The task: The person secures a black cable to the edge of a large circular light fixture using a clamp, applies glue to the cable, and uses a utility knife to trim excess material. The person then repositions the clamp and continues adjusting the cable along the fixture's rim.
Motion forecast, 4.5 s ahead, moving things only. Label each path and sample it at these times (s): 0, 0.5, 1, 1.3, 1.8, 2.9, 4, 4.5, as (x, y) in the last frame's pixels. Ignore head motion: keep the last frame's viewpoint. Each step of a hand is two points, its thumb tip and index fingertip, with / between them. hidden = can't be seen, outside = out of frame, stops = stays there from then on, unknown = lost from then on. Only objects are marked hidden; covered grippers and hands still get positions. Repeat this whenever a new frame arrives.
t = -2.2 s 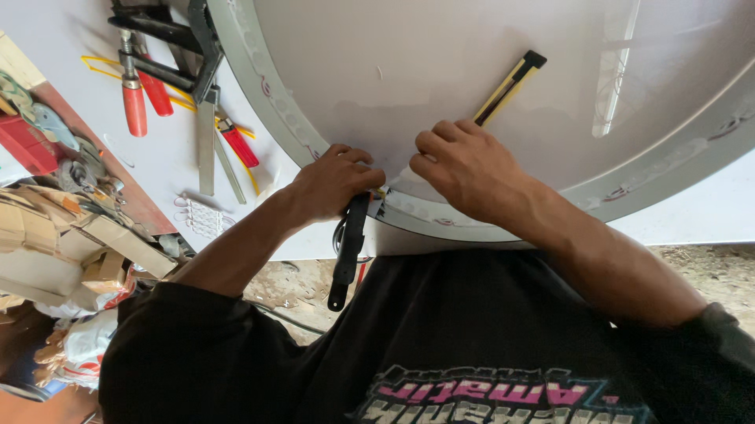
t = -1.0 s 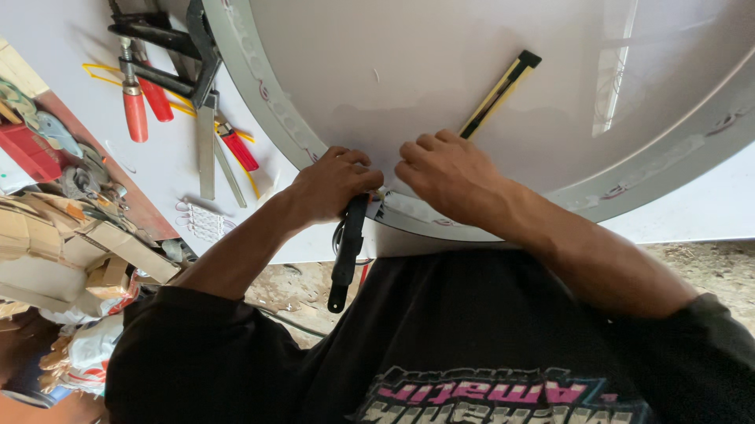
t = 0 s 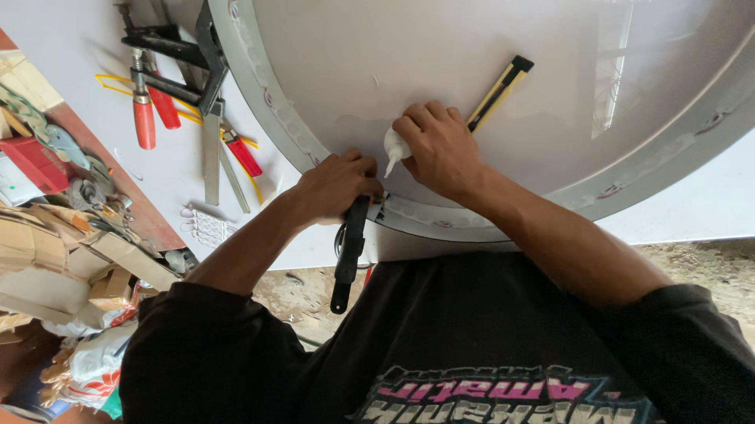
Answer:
white glue bottle: (396, 146) (382, 126) stops
left hand: (376, 200)/(374, 199) (369, 188)/(370, 195) (365, 184)/(370, 193) (368, 189)/(371, 196) (371, 194)/(372, 199) (366, 179)/(375, 182) (314, 185)/(322, 179) (283, 176)/(281, 166)
right hand: (406, 150)/(399, 129) (393, 232)/(391, 202) (387, 238)/(389, 196) (388, 237)/(385, 197) (387, 235)/(388, 206) (392, 230)/(379, 200) (349, 226)/(343, 202) (322, 212)/(318, 196)

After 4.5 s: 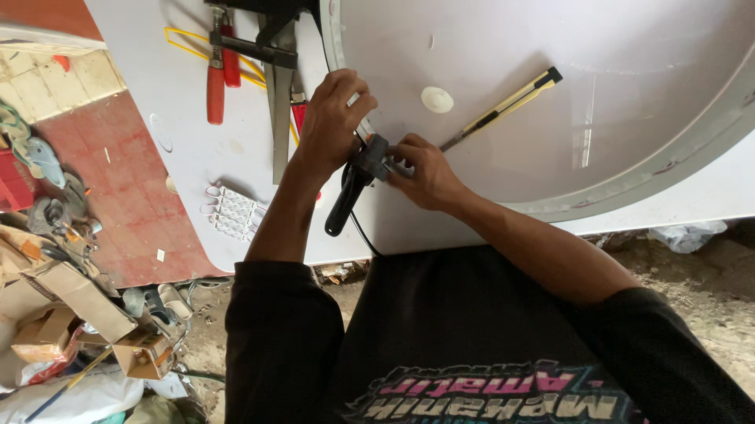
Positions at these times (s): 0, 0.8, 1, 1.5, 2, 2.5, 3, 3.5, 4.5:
left hand: (367, 119)/(370, 105) (355, 104)/(364, 87) (336, 109)/(355, 79) (332, 158)/(319, 170) (361, 199)/(350, 205) (331, 125)/(316, 107) (344, 95)/(330, 75) (318, 88)/(303, 75) (391, 181)/(398, 171)
right hand: (388, 174)/(382, 159) (378, 164)/(377, 147) (379, 163)/(378, 140) (434, 138)/(434, 138) (466, 67)/(461, 66) (348, 26)/(340, 1) (344, 13)/(348, 15) (291, 23)/(301, 30) (438, 34)/(446, 32)

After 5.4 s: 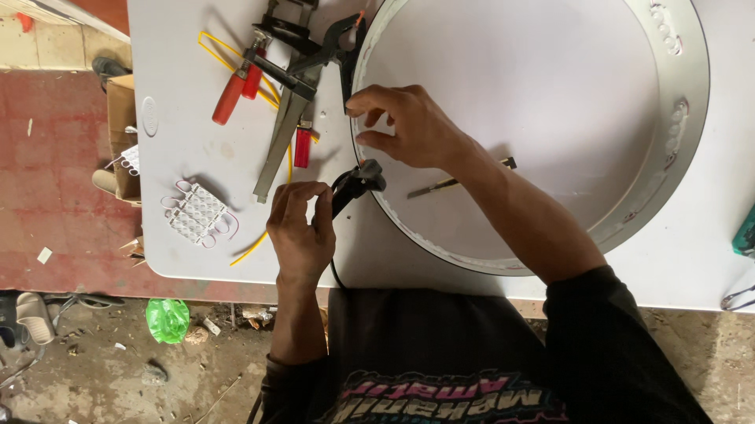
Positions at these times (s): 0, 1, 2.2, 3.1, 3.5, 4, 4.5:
white glue bottle: hidden (411, 138) (322, 100) stops
yellow and black utility knife: (448, 183) (448, 183) (448, 183) (473, 168) (458, 185) (482, 196) (484, 206)
left hand: (324, 191)/(324, 188) (323, 221)/(331, 231) (305, 233)/(308, 226) (420, 221)/(428, 223) (421, 218)/(428, 217) (463, 201)/(460, 198) (448, 185)/(450, 186)
right hand: (356, 139)/(352, 110) (406, 145)/(410, 128) (411, 133)/(412, 98) (482, 188)/(480, 178) (468, 193)/(462, 199) (479, 207)/(475, 217) (489, 217)/(476, 221)

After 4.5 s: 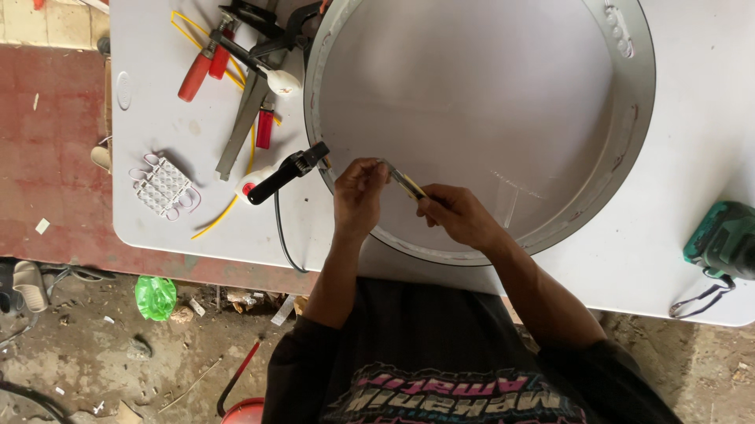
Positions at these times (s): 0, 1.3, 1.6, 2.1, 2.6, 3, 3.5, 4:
yellow and black utility knife: (409, 185) (353, 218) (317, 219) (236, 195) (229, 137) (247, 142) stops
left hand: (383, 165)/(386, 166) (299, 216)/(320, 230) (256, 209)/(274, 222) (214, 191)/(224, 184) (219, 158)/(208, 146) (256, 160)/(249, 159) (287, 154)/(290, 151) (283, 155)/(284, 151)
right hand: (425, 200)/(414, 204) (370, 218)/(366, 221) (332, 225)/(322, 228) (231, 215)/(244, 173) (231, 227)/(222, 204) (298, 210)/(327, 158) (238, 189)/(309, 148) (255, 199)/(291, 182)

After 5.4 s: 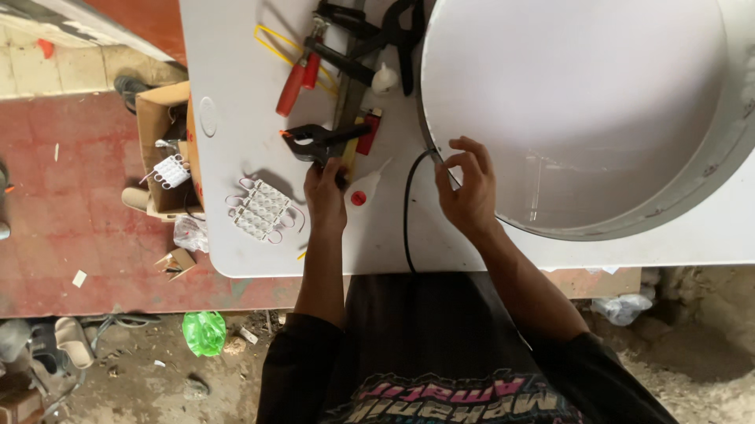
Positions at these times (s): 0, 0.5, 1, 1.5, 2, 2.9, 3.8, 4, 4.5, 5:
left hand: (335, 158)/(333, 159) (420, 154)/(377, 132) (430, 140)/(416, 121) (429, 133)/(418, 123) (433, 123)/(424, 114) (432, 124)/(423, 116) (461, 148)/(445, 134) (543, 227)/(493, 170) (438, 214)/(396, 198) (479, 194)/(439, 172)
right hand: (437, 163)/(445, 167) (468, 186)/(479, 165) (517, 181)/(515, 161) (465, 150)/(457, 109) (439, 154)/(423, 126) (472, 194)/(450, 169) (481, 156)/(485, 158) (476, 188)/(433, 180) (475, 177)/(478, 155) (491, 208)/(467, 190)

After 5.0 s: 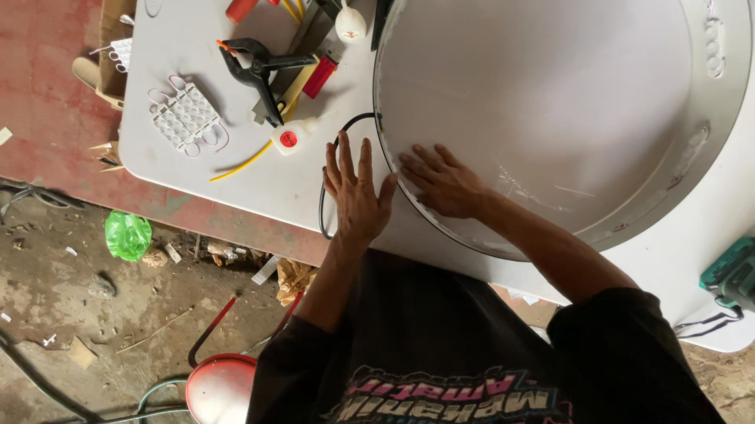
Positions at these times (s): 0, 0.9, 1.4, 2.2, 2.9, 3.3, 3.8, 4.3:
left hand: (397, 174)/(366, 138) (385, 165)/(365, 135) (377, 172)/(367, 153) (406, 168)/(373, 125) (405, 169)/(374, 126) (406, 167)/(373, 126) (392, 156)/(367, 119) (299, 116)/(280, 96)
right hand: (418, 198)/(401, 172) (412, 172)/(399, 166) (377, 205)/(382, 206) (387, 131)/(378, 100) (399, 117)/(396, 87) (393, 125)/(380, 104) (393, 113)/(399, 117) (324, 110)/(326, 98)

